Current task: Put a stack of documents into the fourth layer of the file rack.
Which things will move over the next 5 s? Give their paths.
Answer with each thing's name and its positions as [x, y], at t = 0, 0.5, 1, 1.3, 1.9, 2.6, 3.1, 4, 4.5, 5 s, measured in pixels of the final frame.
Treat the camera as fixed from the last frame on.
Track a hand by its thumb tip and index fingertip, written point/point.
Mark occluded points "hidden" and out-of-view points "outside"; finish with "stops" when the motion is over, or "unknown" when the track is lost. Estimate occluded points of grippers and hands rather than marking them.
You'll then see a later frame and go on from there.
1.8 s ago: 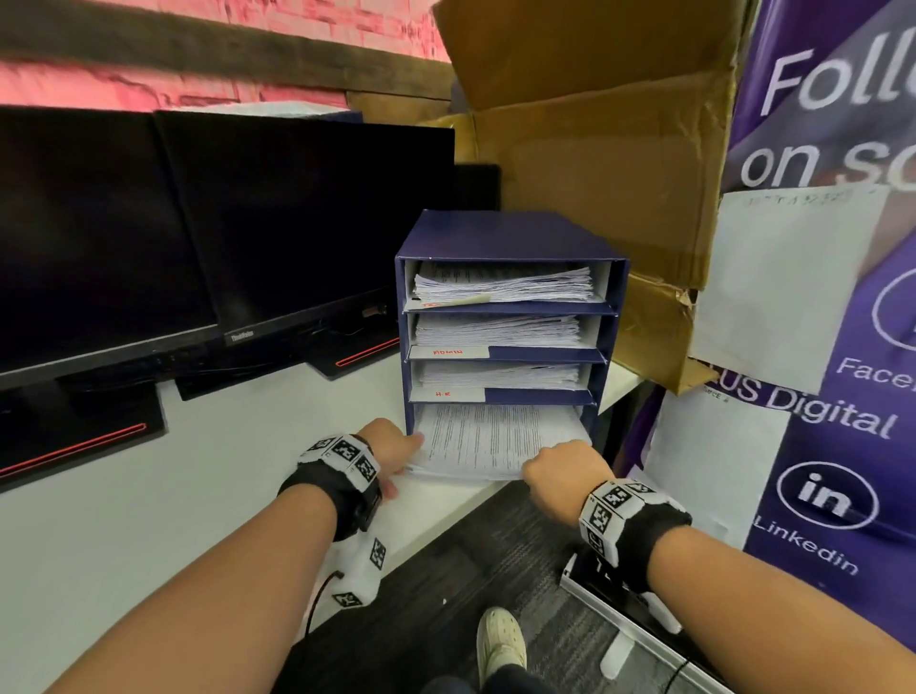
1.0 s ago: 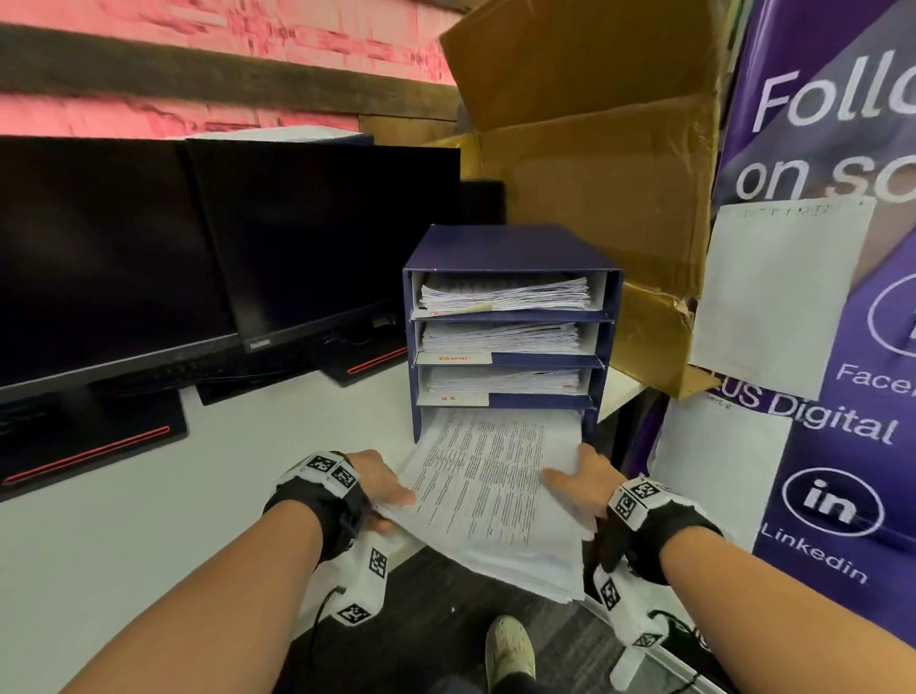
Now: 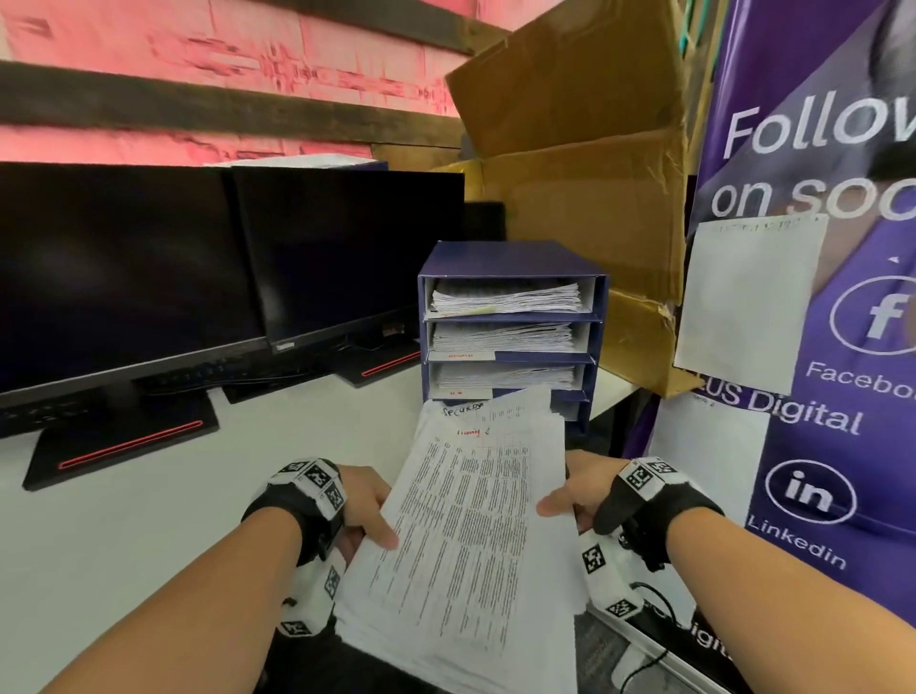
thick stack of printed documents: [465, 537] [375, 418] [293, 367] [287, 364] [277, 368] [292, 461] [320, 487] [295, 461] stops
thin bunch of printed sheets: hidden hidden [513, 407] [513, 407] [513, 407] [513, 407] [513, 407] [480, 409] [486, 411] [494, 421]
left hand: [384, 551]/[398, 539] [302, 462]/[321, 441] [268, 385]/[227, 355] [255, 373]/[232, 351] [252, 353]/[184, 313] [226, 417]/[224, 397] [306, 440]/[303, 437] [393, 462]/[390, 456] [393, 463]/[389, 458] [436, 393]/[417, 430]
right hand: [539, 515]/[520, 489] [447, 414]/[443, 380] [359, 370]/[384, 334] [358, 376]/[371, 344] [344, 351]/[376, 290] [360, 399]/[351, 394] [416, 427]/[413, 427] [530, 436]/[508, 422] [534, 449]/[515, 415] [543, 452]/[512, 458]

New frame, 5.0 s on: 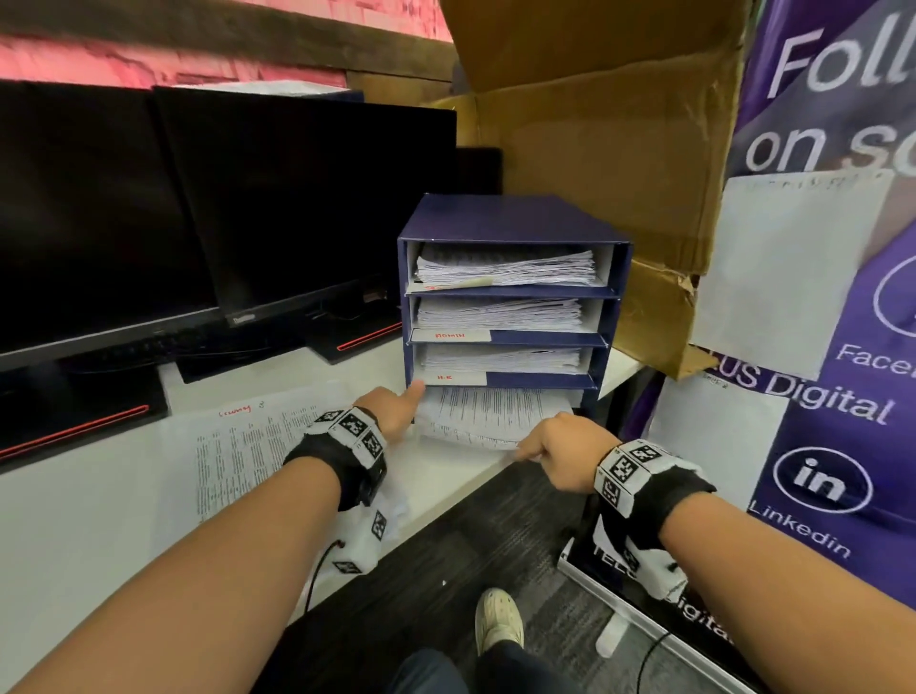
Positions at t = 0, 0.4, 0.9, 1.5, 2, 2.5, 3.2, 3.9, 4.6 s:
thick stack of printed documents: [258, 465] [258, 465] [258, 465] [258, 465] [258, 465] [258, 528] [259, 621] [227, 405] [195, 368]
thin bunch of printed sheets: [490, 418] [504, 447] [505, 487] [519, 582] [386, 410] [275, 483] [253, 484] [218, 404] [186, 367]
left hand: [421, 380]/[399, 421] [444, 444]/[427, 436] [412, 493]/[441, 471] [429, 515]/[417, 497] [287, 346]/[289, 366] [208, 488]/[179, 501] [204, 476]/[176, 486] [162, 408]/[158, 370] [147, 330]/[71, 306]
right hand: [544, 451]/[508, 456] [568, 469]/[552, 501] [561, 451]/[582, 451] [578, 547]/[553, 523] [469, 378]/[454, 352] [364, 423]/[370, 410] [336, 465]/[347, 440] [295, 388]/[319, 361] [276, 338]/[296, 276]

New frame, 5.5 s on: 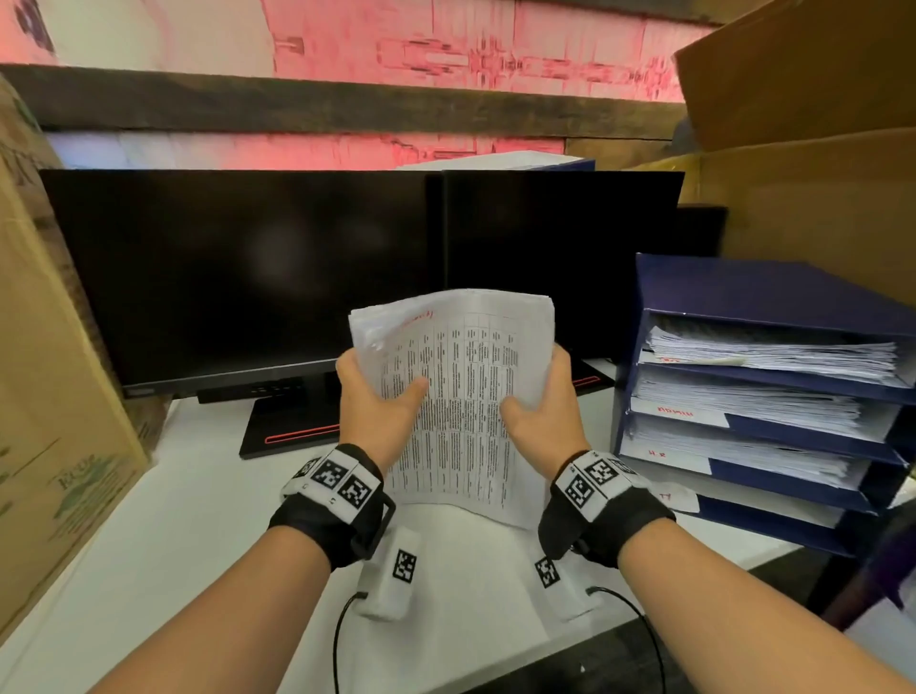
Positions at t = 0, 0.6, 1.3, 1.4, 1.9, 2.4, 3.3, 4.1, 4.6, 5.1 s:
thick stack of printed documents: [455, 408] [453, 413] [459, 417] [462, 416] [486, 440] [539, 560] [773, 656] [790, 639] [779, 598] [738, 535]
thin bunch of printed sheets: [455, 408] [455, 413] [460, 416] [461, 415] [484, 437] [534, 549] [755, 642] [769, 627] [763, 592] [727, 534]
left hand: [422, 375]/[377, 345] [399, 371]/[365, 298] [397, 381]/[371, 360] [401, 424]/[381, 407] [425, 457]/[416, 435] [470, 549]/[452, 547] [680, 615]/[633, 591] [688, 599]/[652, 576] [701, 583]/[637, 501] [657, 504]/[635, 491]
right hand: [506, 397]/[530, 341] [526, 362]/[533, 289] [523, 392]/[536, 353] [521, 432]/[530, 395] [559, 475]/[562, 451] [610, 596]/[615, 560] outside outside/[893, 678] [889, 653]/[883, 636] [836, 556]/[823, 548]

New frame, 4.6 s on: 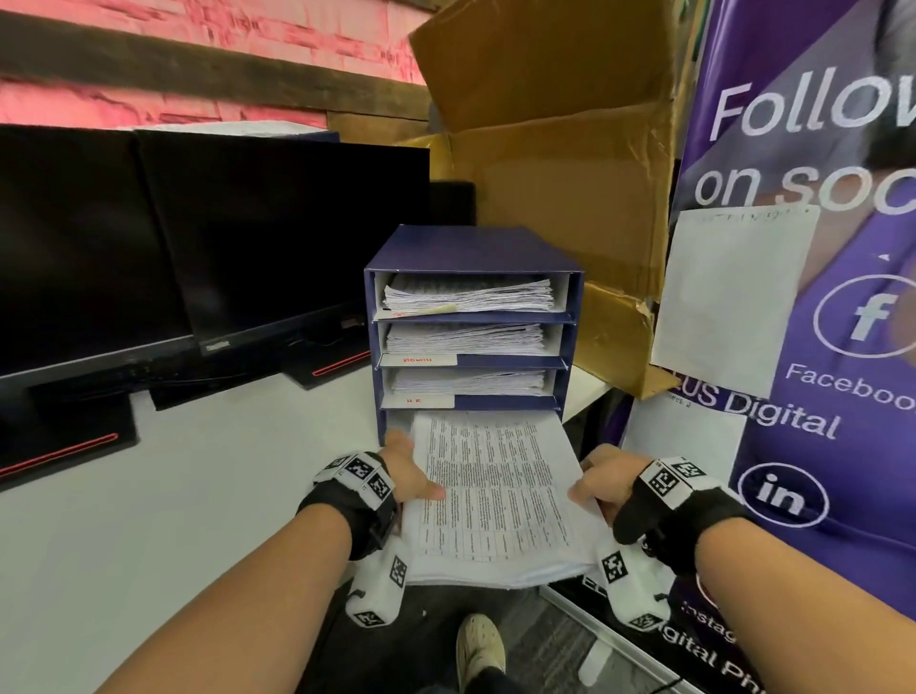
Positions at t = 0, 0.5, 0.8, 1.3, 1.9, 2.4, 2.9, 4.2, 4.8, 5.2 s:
thick stack of printed documents: [494, 489] [472, 453] [473, 452] [465, 439] [465, 428] [465, 423] stops
thin bunch of printed sheets: [494, 489] [472, 453] [473, 453] [465, 440] [465, 429] [465, 424] hidden hidden hidden hidden
left hand: [445, 498]/[402, 446] [415, 444]/[401, 438] [409, 462]/[402, 443] [405, 466]/[393, 446] [402, 445]/[411, 426] [420, 450]/[420, 438] [403, 443]/[399, 432] [408, 414]/[408, 398] [398, 362]/[409, 353] [392, 329]/[402, 319]
right hand: [566, 504]/[571, 494] [542, 447]/[538, 444] [529, 457]/[534, 457] [516, 482]/[522, 440] [516, 440]/[515, 430] [511, 427]/[515, 435] [514, 423]/[515, 431] [531, 413]/[517, 395] [546, 368]/[532, 359] [537, 335]/[530, 299]

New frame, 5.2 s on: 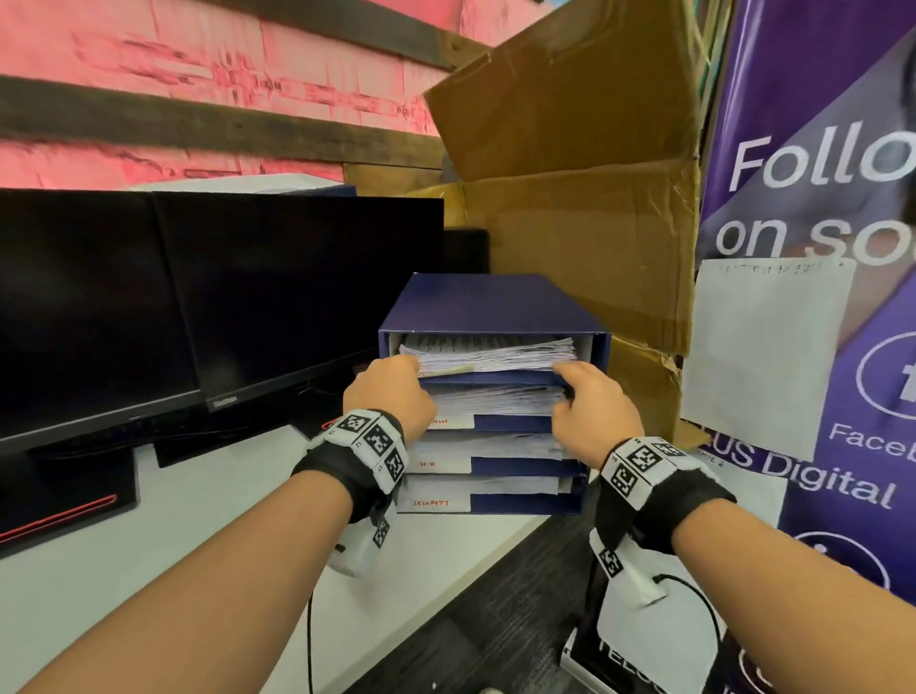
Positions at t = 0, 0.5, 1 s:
left hand: [408, 394]/[418, 382] [368, 344]/[383, 331] [370, 336]/[396, 316]
right hand: [561, 400]/[553, 360] [575, 357]/[560, 336] [545, 343]/[517, 320]

